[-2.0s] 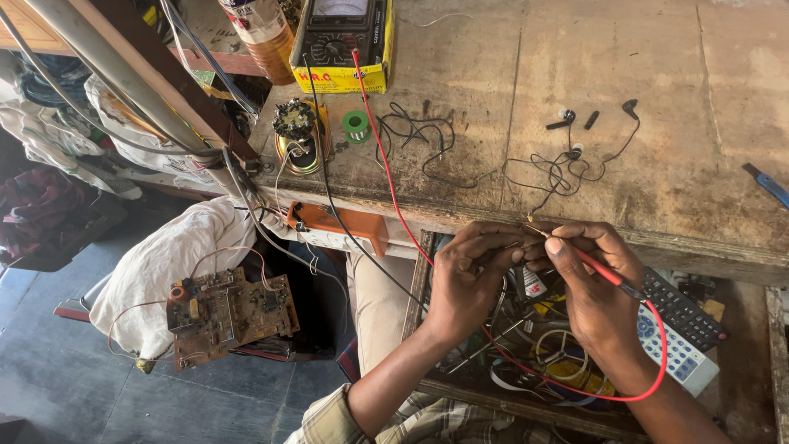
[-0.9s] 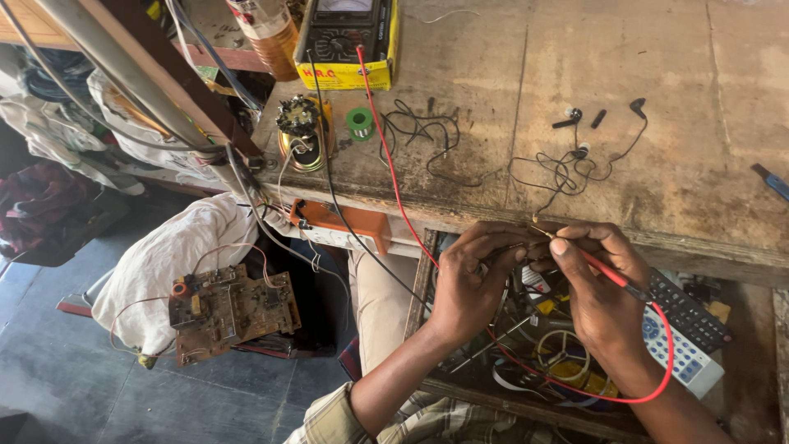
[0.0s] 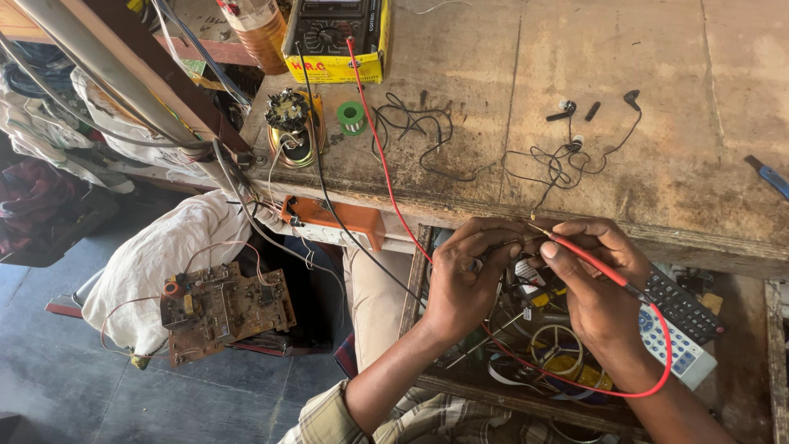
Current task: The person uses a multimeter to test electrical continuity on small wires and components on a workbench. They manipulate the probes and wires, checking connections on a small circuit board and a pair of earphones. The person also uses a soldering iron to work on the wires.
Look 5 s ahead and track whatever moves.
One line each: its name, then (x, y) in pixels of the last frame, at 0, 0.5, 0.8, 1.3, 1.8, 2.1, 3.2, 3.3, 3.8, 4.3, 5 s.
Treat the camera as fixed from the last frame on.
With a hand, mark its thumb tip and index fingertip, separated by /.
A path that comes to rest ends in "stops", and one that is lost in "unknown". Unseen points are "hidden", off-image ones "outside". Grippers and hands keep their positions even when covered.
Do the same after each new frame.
red multimeter probe with lead: (597, 263) (599, 262) (599, 262) (592, 263) (588, 262) (586, 260) (568, 292) (572, 291) (598, 273) (587, 269) (607, 260)
small grey cylindrical component: hidden hidden hidden hidden hidden hidden hidden hidden (559, 236) (562, 240) (576, 235)
left hand: (516, 248)/(522, 234) (516, 250)/(518, 235) (517, 250)/(519, 235) (519, 250)/(523, 235) (520, 250)/(521, 235) (518, 248)/(522, 234) (514, 245)/(516, 232) (514, 243)/(516, 229) (498, 230)/(513, 221) (489, 232)/(508, 226) (487, 235)/(496, 240)
right hand: (552, 250)/(561, 229) (554, 246)/(563, 233) (555, 246)/(562, 232) (549, 250)/(551, 234) (545, 250)/(549, 233) (544, 249)/(548, 233) (515, 273)/(530, 245) (518, 271)/(532, 247) (556, 245)/(573, 222) (530, 240)/(560, 217) (541, 241)/(570, 217)

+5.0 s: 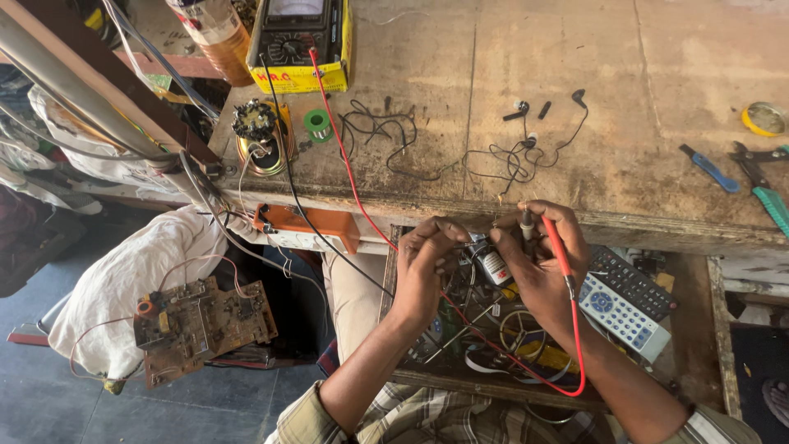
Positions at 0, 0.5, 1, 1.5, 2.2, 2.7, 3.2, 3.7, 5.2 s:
left hand: (449, 231)/(458, 236) (484, 241)/(485, 227) (486, 242)/(485, 229) (482, 239)/(481, 234) (485, 240)/(484, 234) (485, 242)/(481, 240) (484, 242)/(483, 235) (485, 243)/(482, 237) (475, 237)/(481, 238)
right hand: (499, 233)/(523, 209) (500, 238)/(520, 212) (496, 239)/(520, 214) (499, 241)/(520, 216) (492, 240)/(520, 215) (497, 239)/(521, 215) (493, 241)/(517, 218) (493, 242)/(514, 220) (495, 249)/(511, 227)

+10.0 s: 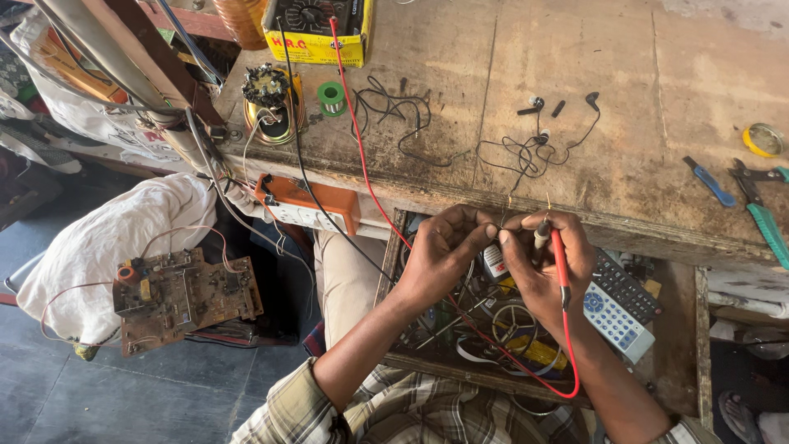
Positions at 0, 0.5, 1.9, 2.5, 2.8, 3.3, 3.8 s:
red multimeter probe with lead: (560, 259) (568, 255) (535, 258) (571, 248) stops
black multimeter lead wire: (356, 249) (356, 249) (354, 249) (370, 244) (374, 246) (370, 255) (362, 268)
small grey cylindrical component: (542, 234) (549, 230) (517, 237) (550, 224) stops
left hand: (491, 232)/(492, 227) (489, 228)/(489, 225) (482, 222)/(484, 222) (453, 273)/(476, 223) (427, 284)/(431, 258) (398, 281)/(410, 248) (383, 274)/(376, 257)
right hand: (506, 234)/(527, 222) (511, 234)/(535, 218) (482, 244)/(504, 232) (512, 230)/(530, 224) (516, 234)/(529, 223) stops

